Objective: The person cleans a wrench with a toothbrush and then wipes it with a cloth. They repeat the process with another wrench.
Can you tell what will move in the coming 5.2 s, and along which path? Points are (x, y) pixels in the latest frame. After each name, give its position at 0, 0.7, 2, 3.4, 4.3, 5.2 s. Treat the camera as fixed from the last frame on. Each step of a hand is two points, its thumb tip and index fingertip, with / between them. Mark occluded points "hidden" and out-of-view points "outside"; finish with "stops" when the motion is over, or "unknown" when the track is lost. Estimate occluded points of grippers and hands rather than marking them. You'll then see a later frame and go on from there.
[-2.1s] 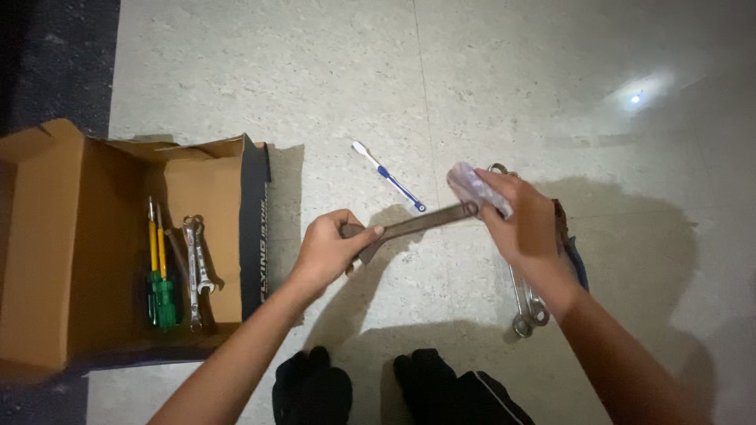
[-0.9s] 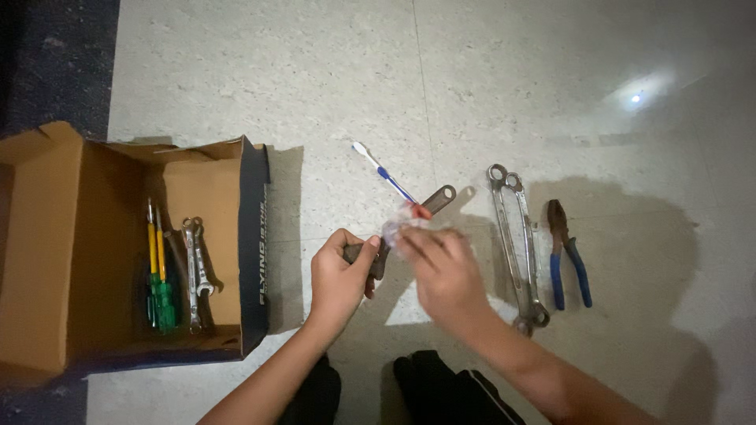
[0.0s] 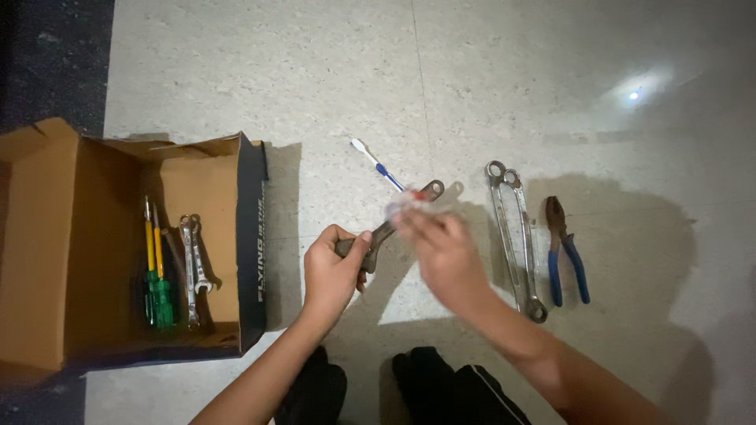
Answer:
dark adjustable wrench: (387, 228) (382, 226) (404, 225) (411, 213) (407, 206) (406, 215)
pink patterned cloth: (410, 207) (411, 199) (444, 234) (474, 206) (469, 164) (456, 180)
left hand: (369, 232)/(359, 251) (364, 233)/(354, 250) (389, 254)/(369, 254) (374, 248)/(390, 239) (367, 235)/(386, 229) (370, 241)/(388, 233)
right hand: (417, 231)/(388, 213) (425, 222)/(395, 201) (457, 198)/(430, 205) (488, 196)/(499, 182) (475, 198)/(448, 164) (471, 208)/(437, 172)

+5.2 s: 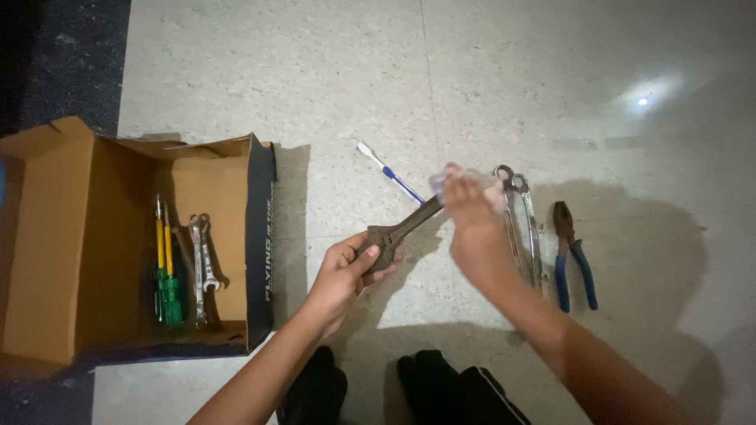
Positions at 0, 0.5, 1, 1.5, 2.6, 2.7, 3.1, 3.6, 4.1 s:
dark adjustable wrench: (413, 220) (408, 220) (405, 221) (407, 215) (421, 216) (423, 220) (426, 220) (429, 230) (429, 228)
pink patterned cloth: (464, 185) (448, 191) (437, 206) (457, 183) (447, 244) (456, 232) (448, 245) (466, 226) (476, 218)
left hand: (377, 245)/(395, 238) (370, 243)/(385, 236) (371, 244)/(386, 237) (372, 240)/(387, 236) (391, 257)/(404, 246) (391, 261)/(404, 255) (391, 255)/(410, 260) (391, 265)/(405, 270) (393, 263)/(405, 267)
right hand: (479, 213)/(444, 177) (462, 218)/(421, 191) (436, 235)/(407, 203) (466, 209)/(434, 180) (451, 234)/(447, 203) (461, 229)/(460, 198) (454, 241)/(445, 211) (477, 228)/(464, 199) (480, 220)/(467, 186)

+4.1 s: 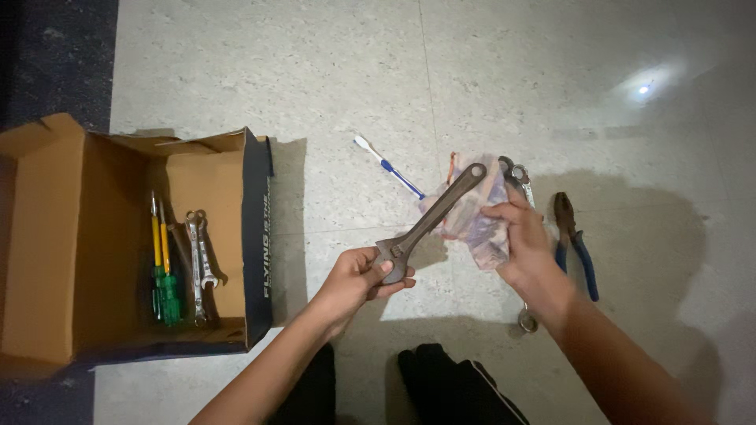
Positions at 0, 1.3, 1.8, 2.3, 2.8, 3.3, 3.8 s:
dark adjustable wrench: (426, 223) (325, 174) (338, 181) (400, 188) (472, 193) (513, 216) (499, 225)
pink patterned cloth: (474, 213) (334, 177) (332, 163) stops
left hand: (391, 259)/(404, 263) (314, 225)/(330, 221) (318, 229)/(336, 224) (372, 227)/(384, 222) (424, 210)/(431, 213) (465, 197)/(460, 194) (466, 193)/(466, 186)
right hand: (478, 214)/(464, 180) (347, 171)/(344, 159) (362, 149)/(345, 150) (423, 165)/(412, 163) (523, 169)/(511, 170) (568, 232)/(560, 232) (531, 267)/(524, 264)

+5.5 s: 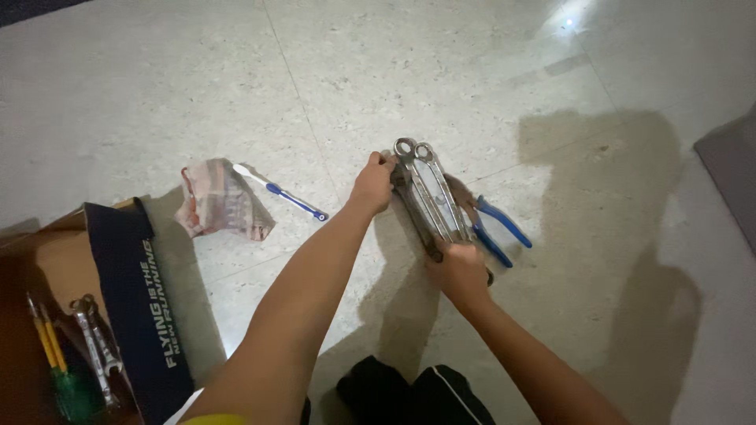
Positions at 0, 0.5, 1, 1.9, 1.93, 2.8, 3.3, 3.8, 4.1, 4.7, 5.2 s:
dark adjustable wrench: (413, 209) (415, 206) (413, 207) (396, 201) stops
small silver ring spanner: (94, 352) (94, 352) (94, 352) (94, 352) (94, 352) (94, 352) (94, 352) (94, 352) (69, 330) (79, 320) (74, 317)
long silver ring spanner: (433, 213) (438, 210) (437, 210) (418, 204) stops
long silver ring spanner: (452, 208) (456, 206) (457, 208) (432, 208) stops
left hand: (389, 176)/(397, 158) (385, 185)/(400, 159) (384, 189)/(393, 157) (315, 235)/(311, 188) (307, 236)/(302, 189) outside (20, 399)/(8, 384) (68, 382)/(62, 379) (65, 379)/(51, 380) (58, 380)/(60, 375) (38, 360)/(46, 359)
right hand: (426, 256)/(435, 234) (429, 256)/(437, 242) (428, 254)/(438, 239) (375, 242)/(396, 195) (369, 242)/(389, 194) (105, 330)/(95, 265) (30, 360)/(22, 333) (66, 342)/(40, 336) (65, 339)/(52, 336) stops

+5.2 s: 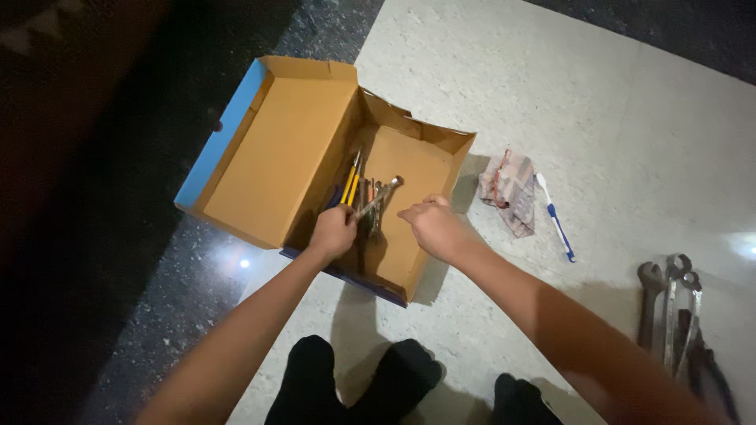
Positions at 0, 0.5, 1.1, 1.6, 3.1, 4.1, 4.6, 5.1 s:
blue and white toothbrush: (554, 217) (554, 217) (554, 217) (554, 217) (573, 256) (592, 267) (619, 278) (633, 288)
small silver ring spanner: (374, 201) (394, 176) (498, 184) (549, 229) (539, 236) (542, 239) (562, 245) (565, 250)
left hand: (358, 214)/(353, 215) (366, 206)/(372, 213) (455, 224)/(460, 229) (525, 248)/(534, 240) (518, 256)/(523, 250) (529, 253)/(532, 246) (545, 260)/(550, 251) (546, 266)/(550, 263)
right hand: (415, 221)/(400, 215) (387, 202)/(385, 188) (488, 190)/(476, 189) (552, 232)/(538, 231) (582, 284)/(575, 277) (604, 302)/(601, 286) (622, 307)/(625, 276) (635, 315)/(644, 284)

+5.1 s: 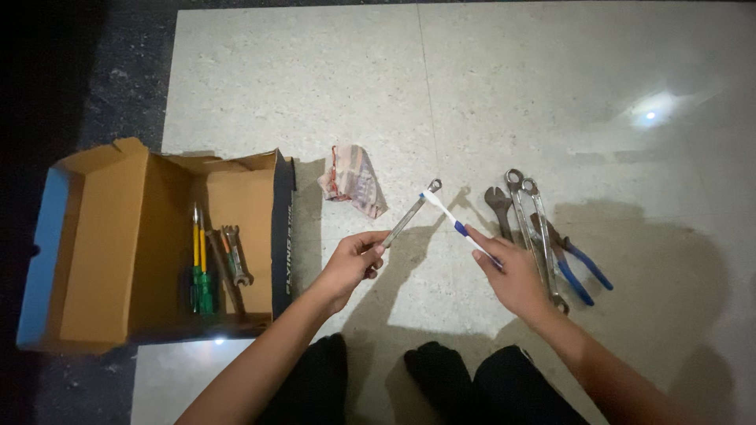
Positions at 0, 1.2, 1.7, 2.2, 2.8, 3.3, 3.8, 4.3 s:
blue and white toothbrush: (463, 231) (429, 258) (452, 229) (436, 250) (451, 224) (426, 253) (448, 225) (450, 225)
right hand: (473, 255)/(469, 224) (457, 274)/(437, 255) (465, 266)/(451, 240) (464, 271)/(446, 246) (469, 259)/(451, 232) (458, 270)/(436, 243) (464, 259)/(447, 231) (468, 256)/(453, 227)

